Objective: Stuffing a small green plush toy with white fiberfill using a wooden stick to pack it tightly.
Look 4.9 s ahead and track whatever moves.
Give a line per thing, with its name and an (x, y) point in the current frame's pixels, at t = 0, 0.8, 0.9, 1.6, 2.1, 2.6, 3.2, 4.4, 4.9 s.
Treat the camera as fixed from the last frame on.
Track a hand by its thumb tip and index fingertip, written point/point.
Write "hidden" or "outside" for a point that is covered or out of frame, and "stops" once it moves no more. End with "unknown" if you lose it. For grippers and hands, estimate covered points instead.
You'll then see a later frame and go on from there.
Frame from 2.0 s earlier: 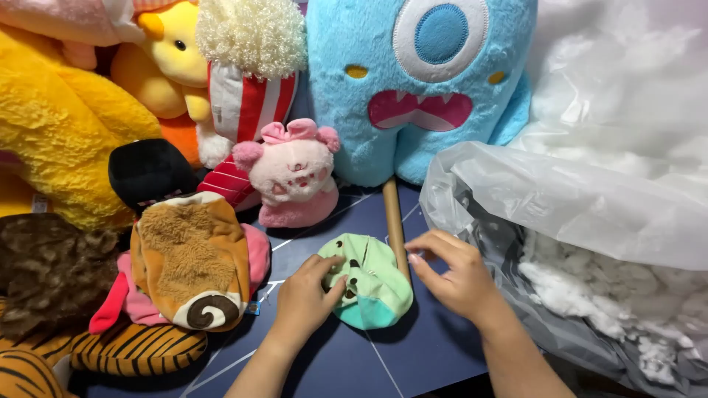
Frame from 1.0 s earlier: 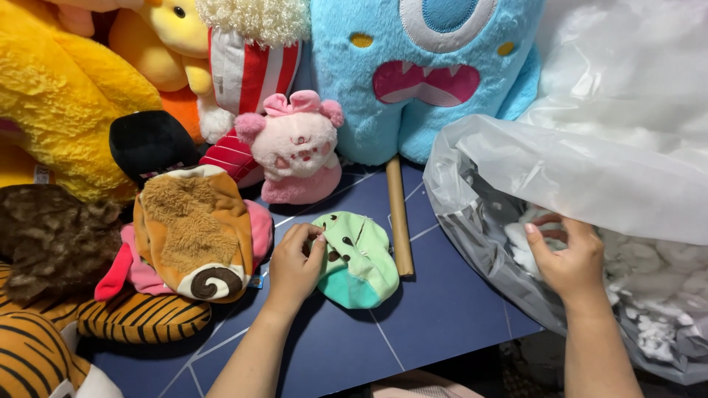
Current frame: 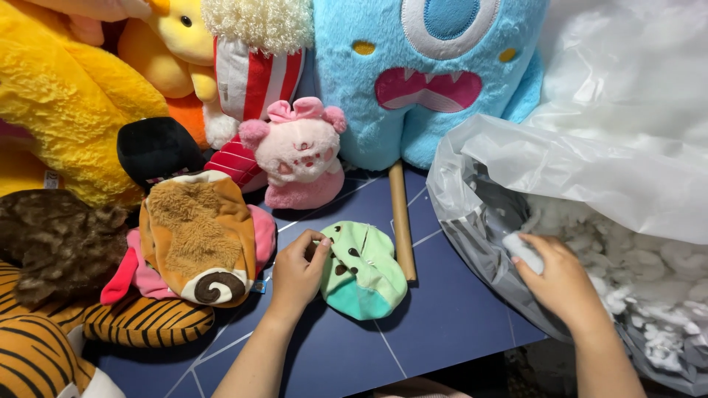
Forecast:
small green plush toy: (363, 271) (359, 286) (354, 296) (345, 287) (336, 286) (349, 294) (341, 282) (346, 291) (348, 281)
clump of white fiberfill: (525, 253) (509, 270) (476, 273) (340, 217) (335, 220) (335, 220) (347, 252) (333, 272) (339, 256)
left hand: (327, 242)/(326, 245) (332, 253)/(325, 246) (333, 259)/(323, 240) (322, 242)/(314, 245) (302, 250)/(298, 225) (331, 274)/(333, 268) (312, 264)/(316, 226) (331, 249)/(334, 241) (342, 264)/(346, 257)
right hand: (520, 262)/(522, 234) (475, 242)/(501, 285) (447, 260)/(476, 293) (366, 226)/(368, 210) (364, 226)/(351, 204) (364, 249)/(362, 239) (372, 245)/(355, 241) (337, 270)/(345, 275) (356, 258)/(356, 236)

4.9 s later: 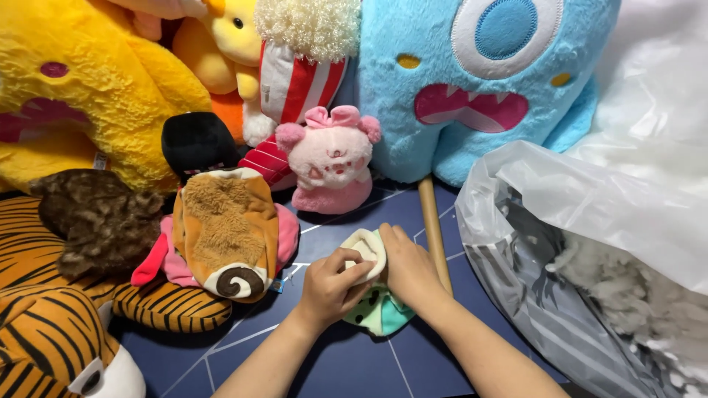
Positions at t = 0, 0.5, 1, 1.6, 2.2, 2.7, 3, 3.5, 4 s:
small green plush toy: (374, 290) (360, 275) (363, 276) (354, 279) (358, 272) (365, 279) (363, 278) (368, 285) (361, 297)
clump of white fiberfill: (369, 265) (376, 251) (368, 241) (369, 249) (362, 244) (379, 248) (371, 247) hidden hidden
left hand: (371, 272)/(375, 266) (335, 235)/(332, 233) (349, 250)/(351, 242) (337, 248)/(338, 243) (337, 250)/(334, 245) (341, 255)/(340, 249) (345, 259)/(341, 253) (351, 272)/(351, 258) (354, 267)/(351, 264)
right hand: (384, 267)/(386, 246) (382, 276)/(388, 231) (372, 257)/(370, 249) (343, 288)/(366, 271) (367, 278)/(369, 259) (355, 302)/(368, 274) (362, 288)/(362, 263) (370, 296)/(374, 279) (366, 315)/(371, 293)

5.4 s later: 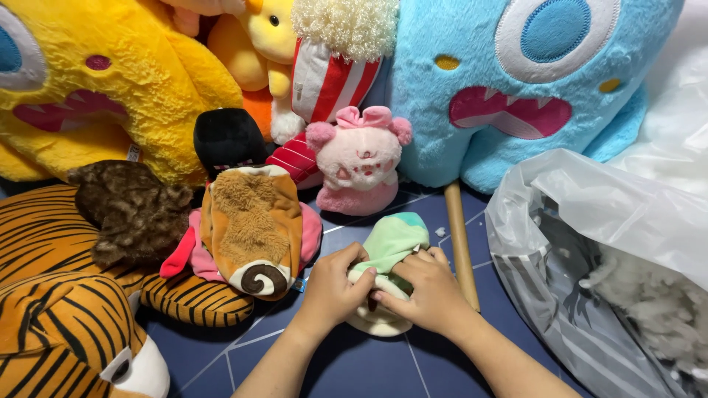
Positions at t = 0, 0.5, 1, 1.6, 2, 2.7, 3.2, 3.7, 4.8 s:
wooden stick: (460, 247) (460, 247) (460, 247) (459, 249) (492, 301) (439, 294) (471, 306) (430, 291) (427, 288)
left hand: (371, 274)/(362, 271) (371, 277)/(368, 288) (368, 282)/(363, 287) (380, 303)/(372, 272) (366, 287)/(366, 261) (399, 329)/(397, 321) (382, 303)/(385, 279) (397, 324)/(394, 314) (384, 301)/(381, 286)
right hand: (376, 297)/(382, 272) (372, 297)/(385, 265) (374, 297)/(378, 261) (466, 301)/(465, 260) (523, 345)/(519, 312) (442, 311)/(441, 282) (497, 341)/(488, 308) (431, 302)/(428, 275) (437, 305)/(432, 279)

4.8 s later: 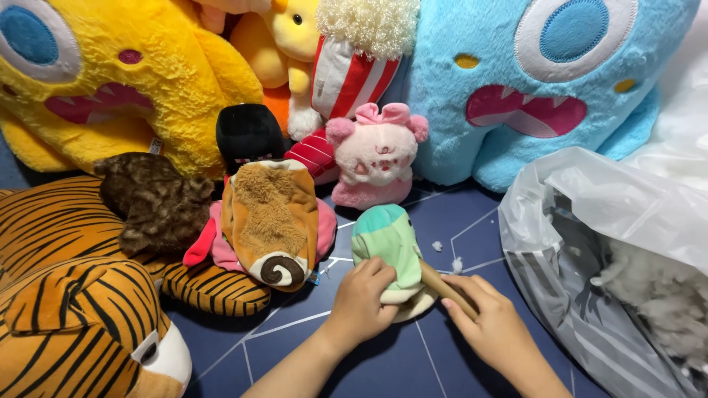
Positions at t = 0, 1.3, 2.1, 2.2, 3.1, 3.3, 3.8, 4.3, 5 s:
wooden stick: (439, 286) (460, 285) (428, 274) (431, 275) (456, 240) (457, 238) (461, 229) stops
clump of white fiberfill: hidden hidden hidden hidden hidden (626, 275) (630, 264) (627, 272) (609, 298)
left hand: (395, 298)/(393, 284) (387, 287)/(382, 263) (396, 301)/(398, 291) (393, 299)/(398, 283) (384, 281)/(379, 270) (384, 280)/(381, 269) stops
right hand: (448, 305)/(444, 279) (482, 311)/(476, 288) (437, 291)/(435, 266) (441, 294)/(438, 269) (473, 289)/(467, 262) (483, 291)/(481, 267) (615, 274)/(650, 233) (617, 287)/(624, 266) (632, 320)/(636, 290)

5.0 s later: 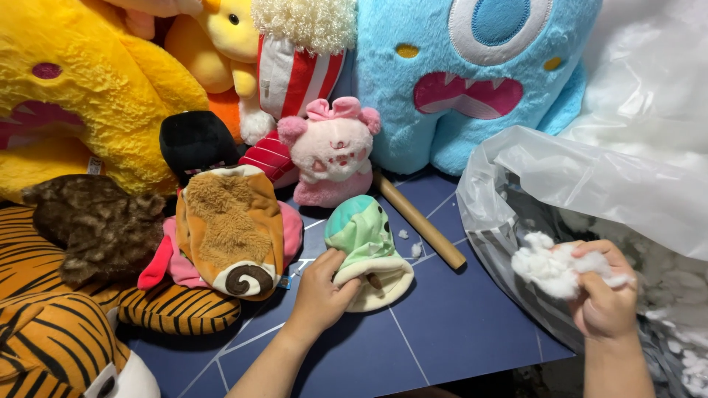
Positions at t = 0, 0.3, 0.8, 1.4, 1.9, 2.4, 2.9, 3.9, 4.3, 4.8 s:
clump of white fiberfill: (559, 266) (472, 252) (387, 250) (385, 256) (377, 265) (388, 250) (373, 259) (374, 259) (373, 255) (370, 255)
left hand: (355, 283)/(351, 269) (350, 279)/(345, 241) (353, 288)/(359, 278) (371, 306)/(379, 305) (361, 297)/(368, 294) (384, 303)/(385, 305) (364, 286)/(366, 275) (355, 295)/(357, 289) (357, 296)/(358, 291) (364, 295)/(363, 290)
right hand: (581, 284)/(581, 256) (494, 268)/(487, 242) (396, 263)/(383, 247) (380, 270)/(383, 240) (407, 267)/(381, 262) (395, 256)/(392, 242) (389, 263)/(380, 250) (377, 270)/(379, 264) (389, 270)/(375, 261) (379, 270)/(373, 262)

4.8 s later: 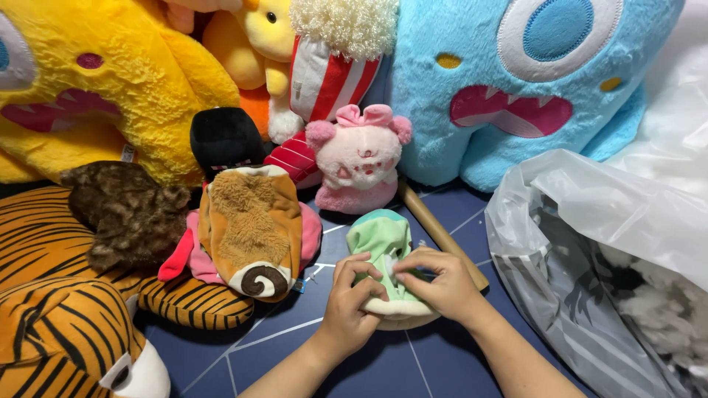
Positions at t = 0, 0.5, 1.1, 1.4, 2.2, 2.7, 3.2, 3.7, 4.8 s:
small green plush toy: (387, 268) (388, 266) (391, 267) (391, 264) (393, 263) (390, 263) (390, 258) (383, 257) (375, 258)
wooden stick: (441, 235) (441, 235) (441, 235) (433, 237) (451, 298) (431, 287) (438, 291) (432, 286) (474, 299)
left hand: (384, 305)/(384, 300) (382, 300)/(362, 270) (368, 293)/(357, 252) (374, 292)/(384, 275) (371, 296)/(377, 279) (392, 316)/(404, 303) (383, 305)/(390, 289) (384, 305)/(386, 293) (375, 301)/(369, 285)
right hand: (402, 281)/(396, 272) (408, 288)/(401, 276) (439, 267)/(428, 255) (447, 282)/(443, 244) (475, 326)/(466, 300) (441, 306)/(435, 278) (456, 324)/(443, 290) (452, 316)/(438, 283) (510, 330)/(492, 302)

